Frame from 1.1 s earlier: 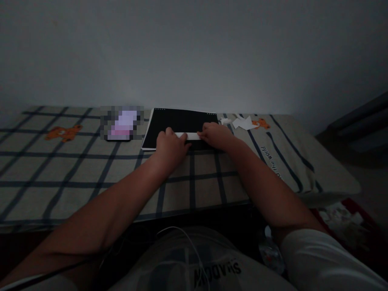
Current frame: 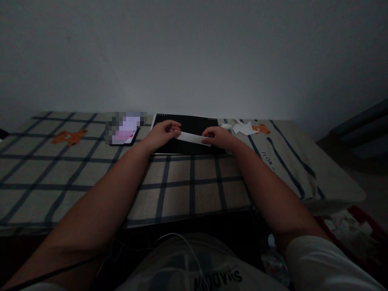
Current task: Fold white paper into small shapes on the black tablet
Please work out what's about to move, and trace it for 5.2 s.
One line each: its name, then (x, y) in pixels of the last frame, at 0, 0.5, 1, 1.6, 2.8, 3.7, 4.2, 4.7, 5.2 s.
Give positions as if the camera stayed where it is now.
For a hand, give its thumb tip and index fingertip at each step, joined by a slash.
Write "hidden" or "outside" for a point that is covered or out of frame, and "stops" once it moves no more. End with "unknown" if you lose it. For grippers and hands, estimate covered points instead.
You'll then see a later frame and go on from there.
white paper sheet: (192, 138) (191, 134) stops
left hand: (181, 133)/(181, 127) (180, 124)/(179, 121) (185, 126)/(182, 131) (192, 133)/(193, 127) (192, 132)/(190, 128) (192, 134)/(188, 129) (192, 132)/(187, 129) (189, 130)/(181, 126) (192, 135)/(184, 125)
right hand: (202, 142)/(201, 140) (199, 136)/(199, 138) (198, 131)/(196, 133) (194, 135)/(190, 135) (192, 135)/(190, 134) (191, 139)/(193, 132) (191, 138)/(193, 131) (192, 135)/(196, 133) (193, 135)/(196, 135)

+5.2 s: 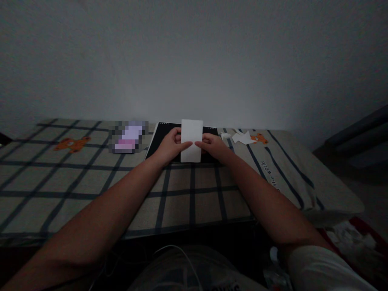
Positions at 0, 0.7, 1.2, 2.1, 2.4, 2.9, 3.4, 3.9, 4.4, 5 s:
white paper sheet: (192, 141) (195, 134) (194, 128) (193, 128) (195, 131) (192, 137) (195, 145) (194, 141) stops
left hand: (193, 144)/(186, 134) (189, 135)/(187, 136) (188, 133)/(187, 138) (187, 137)/(184, 131) (189, 142)/(184, 127) (192, 142)/(189, 139) (193, 142)/(190, 142) (192, 141)/(186, 140) stops
right hand: (195, 143)/(197, 144) (200, 135)/(201, 138) (201, 132)/(200, 139) (201, 133)/(201, 135) (201, 135)/(205, 131) (200, 136)/(200, 135) (199, 138)/(198, 137) (200, 136)/(202, 140) (200, 135)/(199, 138) (199, 137)/(198, 139)

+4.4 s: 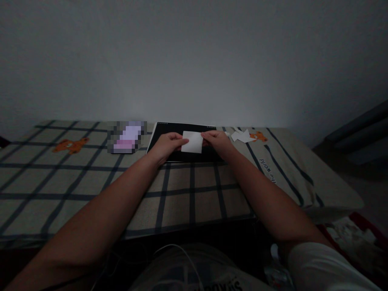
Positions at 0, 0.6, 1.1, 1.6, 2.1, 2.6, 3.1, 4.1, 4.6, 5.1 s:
white paper sheet: (192, 141) (191, 139) (190, 137) (191, 141) (190, 142) (187, 148) (188, 155) (184, 145) stops
left hand: (191, 141)/(183, 141) (190, 140)/(184, 141) (189, 138)/(180, 141) (187, 135)/(185, 137) (185, 137)/(183, 138) (189, 140)/(185, 142) (193, 145)/(191, 147) (186, 135)/(183, 136) stops
right hand: (199, 134)/(198, 138) (198, 136)/(197, 139) (197, 138)/(196, 140) (198, 141)/(198, 142) (199, 140)/(199, 142) (197, 143)/(196, 145) (196, 144)/(195, 150) (194, 148)/(195, 151) (194, 147)/(196, 153) (195, 145)/(197, 148)

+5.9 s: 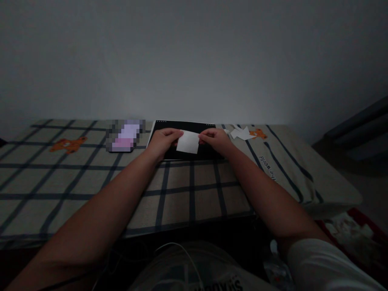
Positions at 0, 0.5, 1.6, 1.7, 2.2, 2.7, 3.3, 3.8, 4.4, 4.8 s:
white paper sheet: (189, 142) (187, 144) (192, 134) (192, 135) (191, 133) (192, 133) (193, 130) (195, 133) stops
left hand: (185, 132)/(182, 134) (181, 132)/(180, 136) (187, 135)/(184, 135) (187, 136)/(183, 137) (187, 135)/(182, 136) (187, 138)/(183, 138) (185, 138)/(183, 138) (187, 141)/(185, 142) (190, 140)/(189, 133) (188, 141)/(186, 141)
right hand: (198, 136)/(199, 140) (197, 138)/(197, 140) (199, 136)/(200, 138) (199, 135)/(200, 137) (198, 135)/(200, 137) (200, 133)/(202, 136) (199, 133)/(202, 135) (202, 130)/(205, 132) (202, 130)/(201, 130) (203, 128)/(202, 129)

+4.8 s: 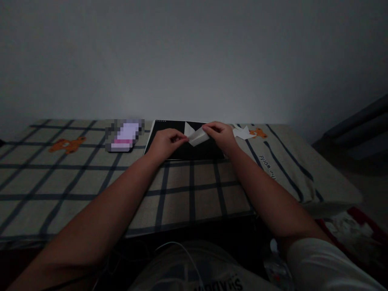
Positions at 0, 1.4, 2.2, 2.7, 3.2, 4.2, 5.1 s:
white paper sheet: (195, 136) (194, 141) (191, 132) (193, 130) stops
left hand: (188, 140)/(186, 141) (194, 140)/(186, 138) (181, 132)/(179, 129) (178, 131)/(178, 126) (172, 130)/(174, 124) (176, 127)/(177, 126) (179, 133)/(177, 125)
right hand: (203, 128)/(202, 128) (194, 138)/(194, 129) (202, 133)/(194, 128) (206, 132)/(198, 128) (208, 130)/(204, 131) (202, 130)/(205, 133) (207, 131)/(205, 124)

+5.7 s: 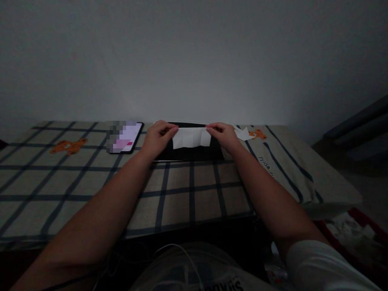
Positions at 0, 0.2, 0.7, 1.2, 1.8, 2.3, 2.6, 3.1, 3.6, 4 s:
white paper sheet: (192, 137) (192, 138) (191, 140) (192, 152) (189, 159) (188, 159) (188, 157) (187, 144) (186, 148) (193, 138)
left hand: (178, 129)/(178, 130) (182, 137)/(179, 128) (182, 134)/(180, 134) (187, 145)/(186, 138) (191, 151)/(187, 155) (190, 150)/(184, 154) (190, 150)/(183, 153) (185, 140)/(178, 143) (184, 131)/(179, 139) (188, 136)/(185, 143)
right hand: (206, 129)/(205, 128) (206, 129)/(205, 130) (204, 133)/(204, 134) (199, 142)/(199, 144) (196, 145)/(195, 148) (195, 142)/(199, 147) (197, 136)/(205, 146) (199, 133)/(202, 138) (195, 141)/(195, 144) (200, 133)/(201, 139)

